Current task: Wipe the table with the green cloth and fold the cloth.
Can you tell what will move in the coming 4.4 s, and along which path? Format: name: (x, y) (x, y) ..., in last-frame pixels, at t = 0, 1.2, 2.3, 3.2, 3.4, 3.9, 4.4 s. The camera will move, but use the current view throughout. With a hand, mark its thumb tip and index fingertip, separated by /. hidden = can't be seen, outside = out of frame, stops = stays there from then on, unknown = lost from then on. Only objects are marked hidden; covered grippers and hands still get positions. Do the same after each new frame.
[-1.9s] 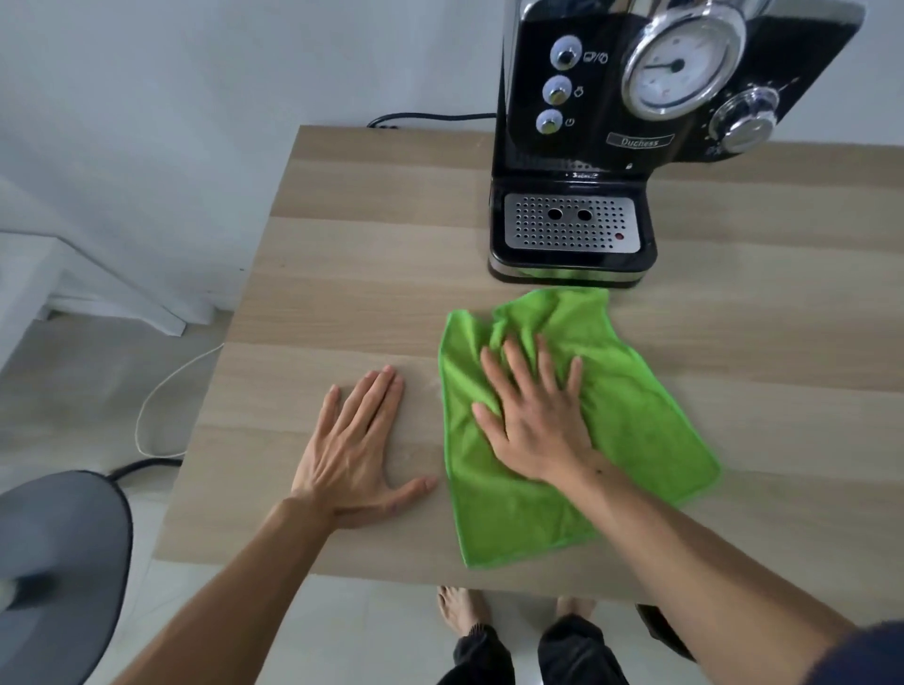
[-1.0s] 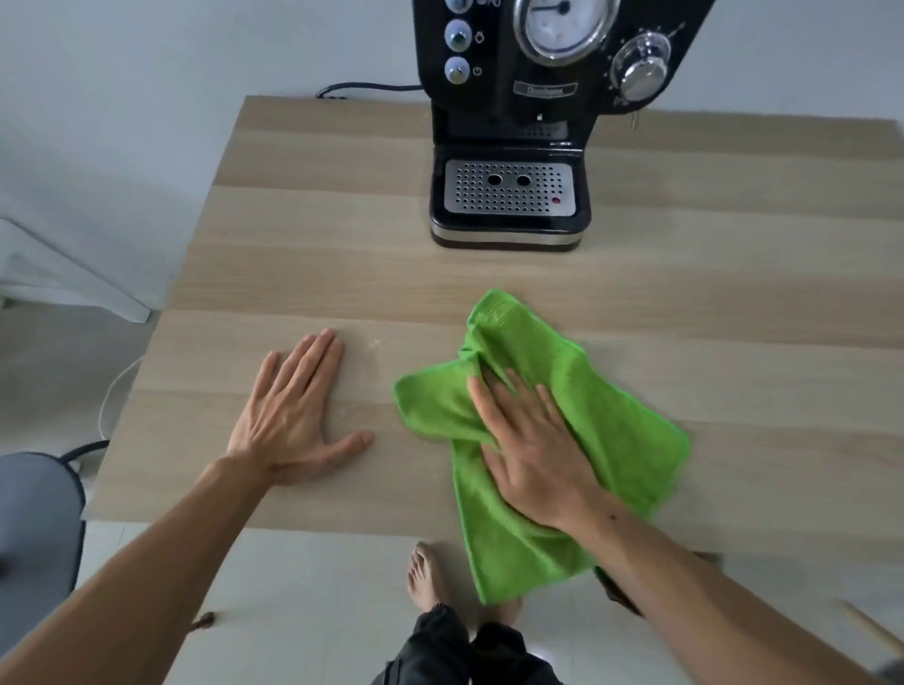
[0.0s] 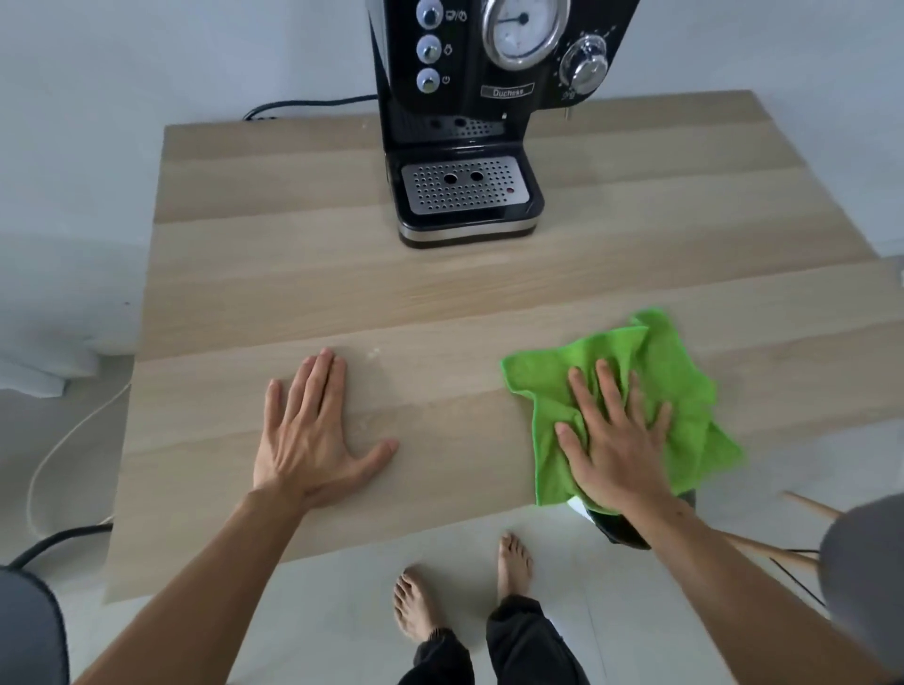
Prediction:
green cloth: (621, 410) (568, 345) (441, 376) (424, 364) (479, 383) (518, 370) (474, 413)
left hand: (393, 438)/(334, 355) (396, 436)/(335, 356) (333, 482)/(269, 388) (303, 486)/(261, 400) (290, 488)/(261, 399) (283, 487)/(261, 401) (274, 480)/(260, 400)
right hand: (564, 417)/(581, 367) (496, 315)/(516, 270) (365, 389)/(367, 331) (334, 381)/(352, 325) (433, 379)/(432, 322) (460, 364)/(467, 325) (411, 428)/(406, 379)

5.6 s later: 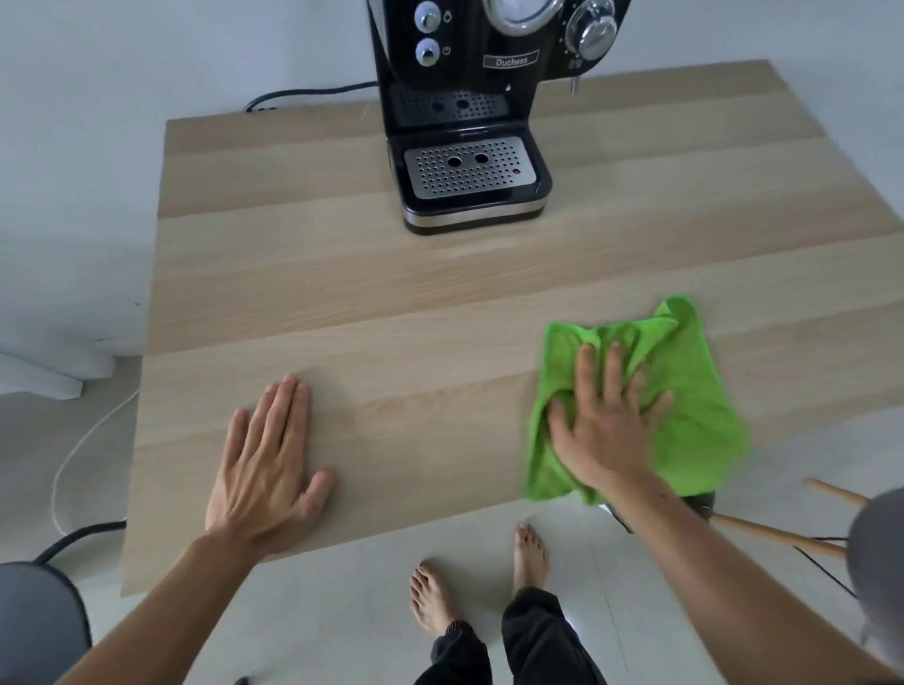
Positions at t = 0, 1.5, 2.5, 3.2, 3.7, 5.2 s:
green cloth: (636, 403) (431, 436) (507, 391) (503, 357) (527, 402) (521, 399)
left hand: (325, 467)/(299, 391) (289, 472)/(278, 407) (373, 301)/(373, 294) (362, 245)/(364, 231) (395, 456)/(393, 454) (379, 361)/(387, 355)
right hand: (553, 394)/(586, 341) (318, 493)/(337, 420) (536, 305)/(544, 272) (586, 215)/(581, 212) (656, 395)/(655, 392) (401, 453)/(421, 458)

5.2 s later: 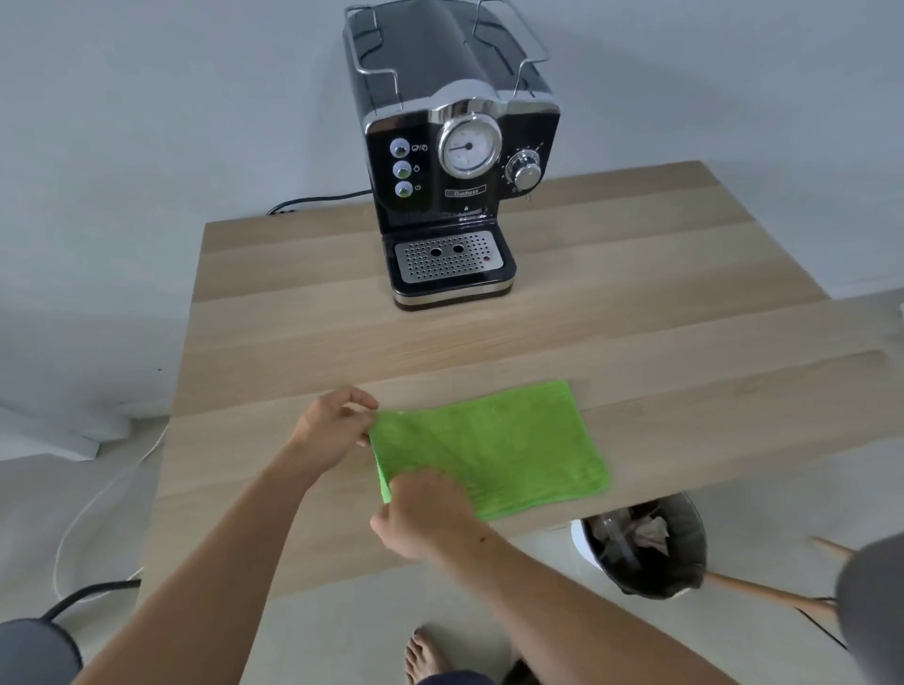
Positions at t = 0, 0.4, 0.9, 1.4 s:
green cloth: (487, 451) (528, 445) (549, 451) (534, 443)
left hand: (368, 419)/(374, 413) (522, 383)/(522, 370) (556, 368)/(553, 351) (528, 462)/(486, 418)
right hand: (382, 499)/(401, 504) (569, 446)/(594, 470) (603, 444)/(608, 439) (558, 452)/(559, 397)

